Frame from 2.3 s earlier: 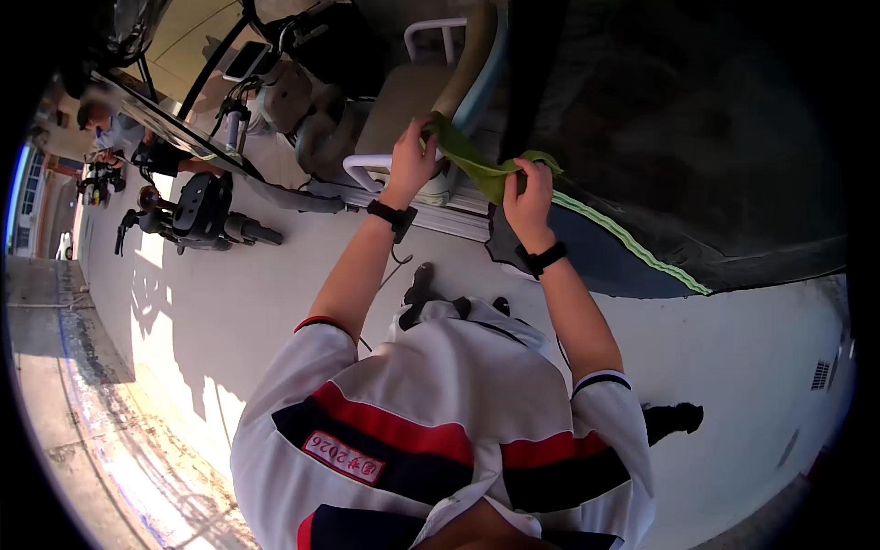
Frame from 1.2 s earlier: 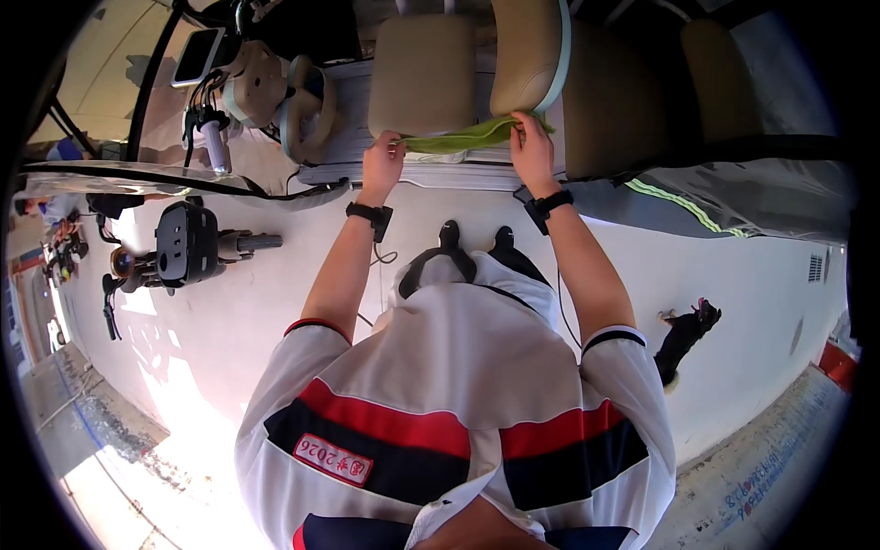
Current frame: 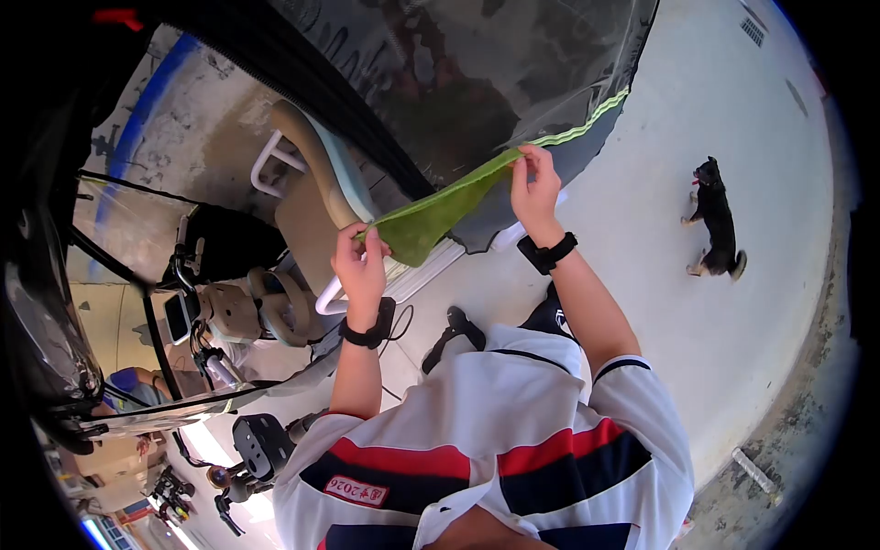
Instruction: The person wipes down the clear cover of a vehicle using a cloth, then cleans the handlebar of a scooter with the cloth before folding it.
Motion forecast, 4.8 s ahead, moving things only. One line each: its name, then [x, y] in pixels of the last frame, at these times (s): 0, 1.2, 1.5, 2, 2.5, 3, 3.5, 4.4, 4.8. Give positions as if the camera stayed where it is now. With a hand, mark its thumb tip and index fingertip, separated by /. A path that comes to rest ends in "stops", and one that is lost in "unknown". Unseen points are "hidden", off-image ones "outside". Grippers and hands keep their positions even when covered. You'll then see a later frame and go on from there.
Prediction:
green cloth: [433, 216] [642, 61] [645, 26] [628, 23] [624, 62] [631, 64] [656, 3] [609, 5] [608, 48]
left hand: [372, 229]/[369, 227] [614, 68]/[593, 41] [626, 39]/[604, 11] [622, 38]/[605, 15] [627, 62]/[613, 50] [625, 74]/[615, 62] [656, 25]/[647, 1] [623, 19]/[620, 12] [624, 64]/[615, 60]
right hand: [518, 159]/[521, 147] [666, 84]/[678, 66] [653, 27]/[670, 4] [631, 16]/outside [628, 72]/[611, 49] [627, 55]/[612, 31] outside outside [597, 45]/[573, 12]

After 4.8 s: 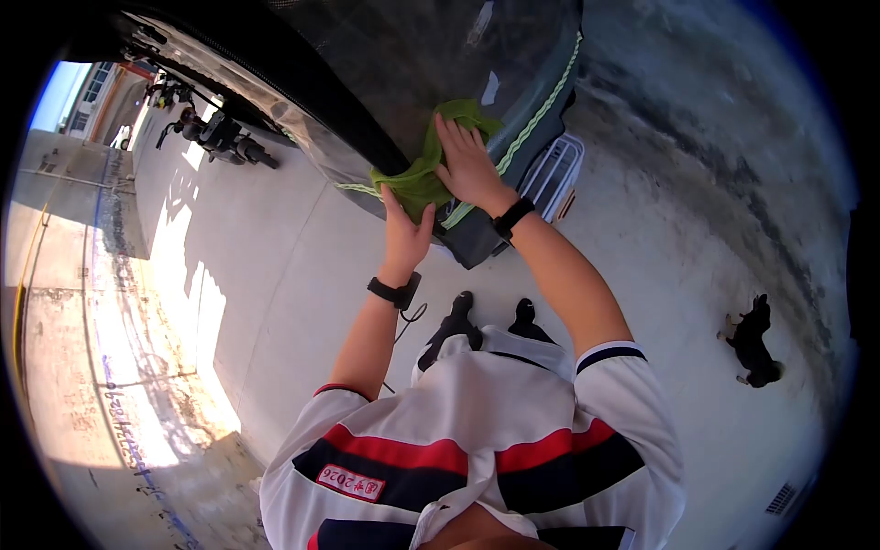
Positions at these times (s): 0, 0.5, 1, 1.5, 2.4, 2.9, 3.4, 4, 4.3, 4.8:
green cloth: [422, 176] [431, 198] [355, 145] [389, 152] [431, 152] [406, 126] [434, 155] [377, 158] [375, 124] [420, 37]
left hand: [428, 207]/[382, 180] [431, 218]/[387, 190] [355, 171]/[317, 129] [397, 170]/[374, 130] [398, 196]/[385, 175] [388, 170]/[354, 146] [351, 184]/[348, 162] [303, 227]/[292, 201] [346, 196]/[319, 180] [380, 103]/[364, 88]
right hand: [434, 166]/[441, 115] [446, 190]/[448, 146] [367, 138]/[385, 63] [382, 147]/[390, 97] [453, 106]/[463, 61] [409, 105]/[406, 47] [476, 104]/[469, 82] [386, 83]/[368, 54] [372, 76]/[353, 27] [429, 6]/outside

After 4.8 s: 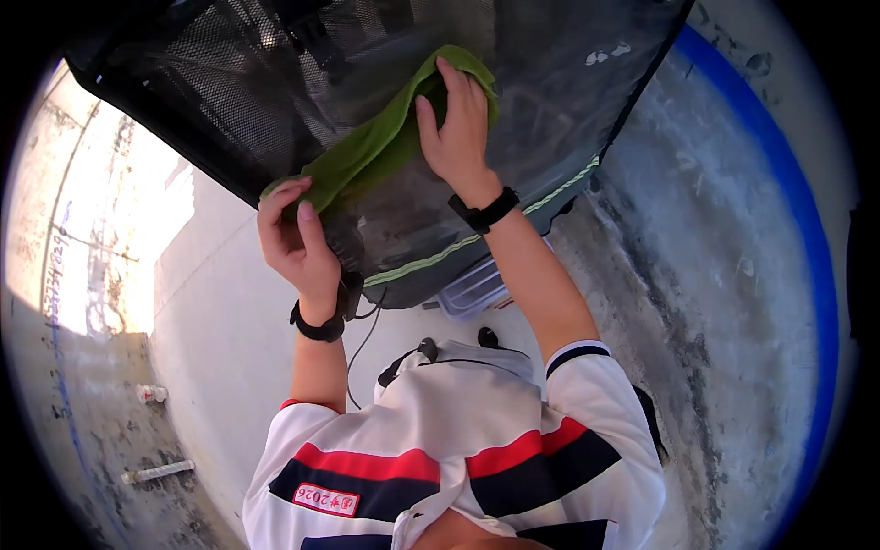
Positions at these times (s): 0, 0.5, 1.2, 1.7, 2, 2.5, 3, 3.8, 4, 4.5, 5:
green cloth: [378, 144] [370, 242] [279, 281] [324, 190] [463, 96] [327, 144] [300, 167] [351, 232] [379, 217] [461, 214] [378, 253]
left hand: [305, 205]/[296, 189] [172, 491]/[182, 498] [153, 452]/[156, 456] [158, 365]/[144, 303] [417, 137]/[403, 102] [292, 198]/[261, 179] [286, 195]/[233, 170] [329, 266]/[315, 261] [359, 265]/[352, 263] [413, 242]/[414, 222] [303, 269]/[302, 264]
right hand: [423, 101]/[442, 61] [430, 152]/[423, 114] [364, 198]/[349, 164] [430, 119]/[464, 66] [522, 76]/[554, 47] [376, 95]/[404, 33] [311, 153]/[309, 90] [366, 216]/[360, 166] [391, 204]/[397, 152] [493, 183]/[533, 151] [409, 216]/[429, 176]

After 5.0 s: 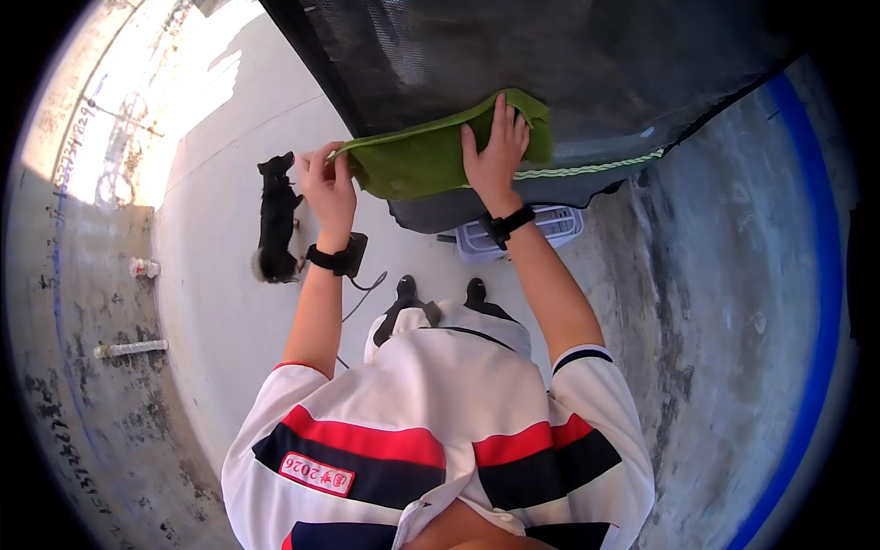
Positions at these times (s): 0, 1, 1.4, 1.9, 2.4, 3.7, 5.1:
green cloth: [424, 155] [369, 81] [382, 109] [389, 137] [365, 113] [335, 51] [405, 73]
left hand: [338, 151]/[338, 145] [357, 109]/[363, 79] [366, 138]/[375, 115] [367, 158]/[374, 137] [341, 125]/[344, 90] [359, 58]/[295, 5] [370, 77]/[317, 23]
right hand: [467, 130]/[502, 96] [336, 73]/[394, 27] [355, 105]/[407, 68] [372, 134]/[413, 100] [349, 110]/[407, 67] [462, 49]/[474, 31] [550, 40]/[569, 25]

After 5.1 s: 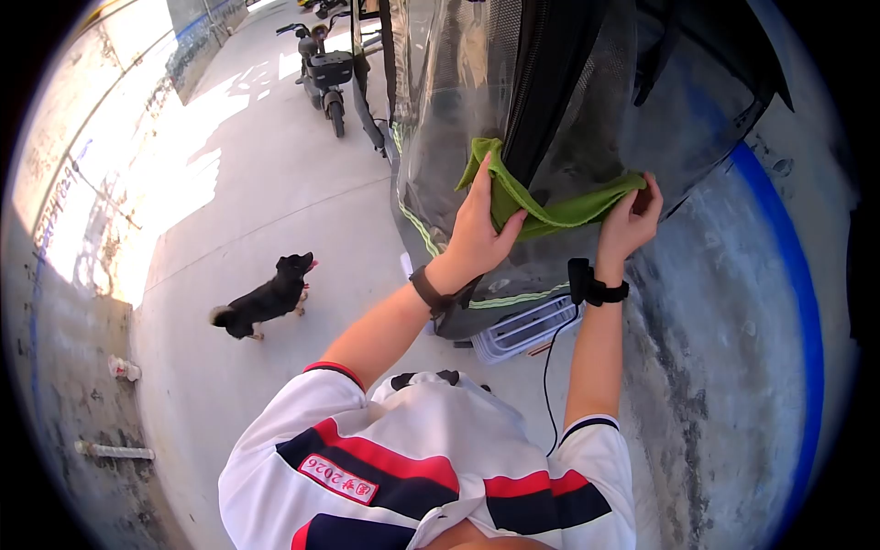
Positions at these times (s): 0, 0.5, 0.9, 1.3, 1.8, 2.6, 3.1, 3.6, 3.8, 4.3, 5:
green cloth: [543, 210] [509, 196] [541, 166] [540, 169] [521, 202] [496, 251] [488, 273] [478, 278] [480, 265] [485, 247] [475, 283]
left hand: [519, 213]/[484, 152] [504, 219]/[483, 157] [525, 190]/[488, 117] [533, 191]/[484, 124] [516, 225]/[483, 163] [483, 271]/[472, 223] [468, 283]/[464, 245] [468, 281]/[469, 249] [472, 264]/[472, 224] [476, 239]/[473, 204] [463, 273]/[465, 244]
right hand: [633, 185]/[644, 173] [543, 156]/[553, 130] [562, 114]/[600, 77] [555, 135]/[606, 110] [535, 184]/[582, 156] [528, 234]/[556, 215] [516, 257]/[542, 236] [494, 270]/[506, 247] [493, 271]/[503, 242] [488, 266]/[505, 235] [494, 287]/[505, 262]

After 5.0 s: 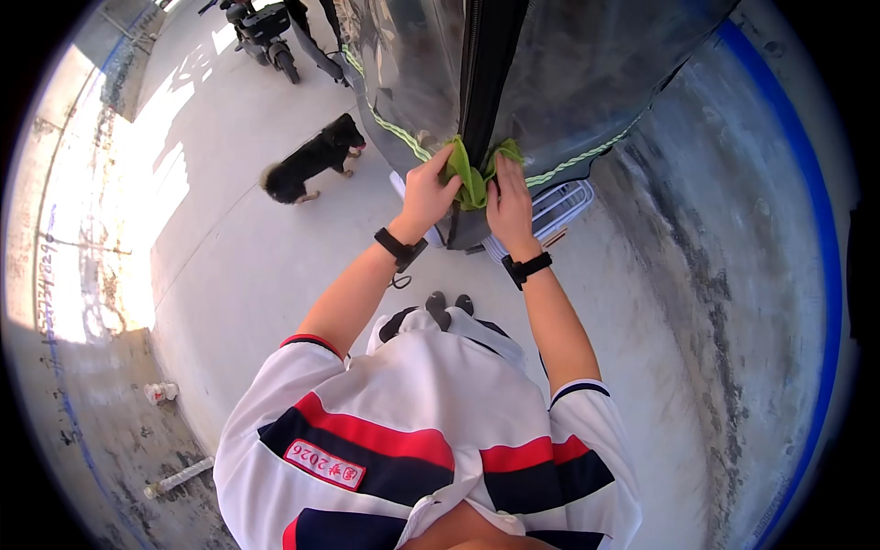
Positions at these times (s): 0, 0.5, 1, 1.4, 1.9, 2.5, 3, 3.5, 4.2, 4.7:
green cloth: [472, 181] [486, 165] [468, 191] [468, 198] [474, 162] [483, 178] [472, 186] [481, 141] [471, 150] [474, 159]
left hand: [456, 173]/[451, 142] [478, 150]/[450, 96] [454, 183]/[452, 157] [454, 189]/[454, 164] [465, 158]/[456, 111] [470, 176]/[451, 132] [459, 166]/[455, 132] [461, 124]/[452, 70] [450, 117]/[443, 73] [457, 125]/[454, 84]
right hand: [493, 181]/[499, 152] [506, 177]/[530, 147] [474, 199]/[494, 160] [480, 202]/[491, 165] [479, 170]/[498, 133] [512, 170]/[540, 141] [484, 193]/[493, 157] [496, 119]/[522, 79] [496, 150]/[516, 119] [485, 159]/[500, 130]

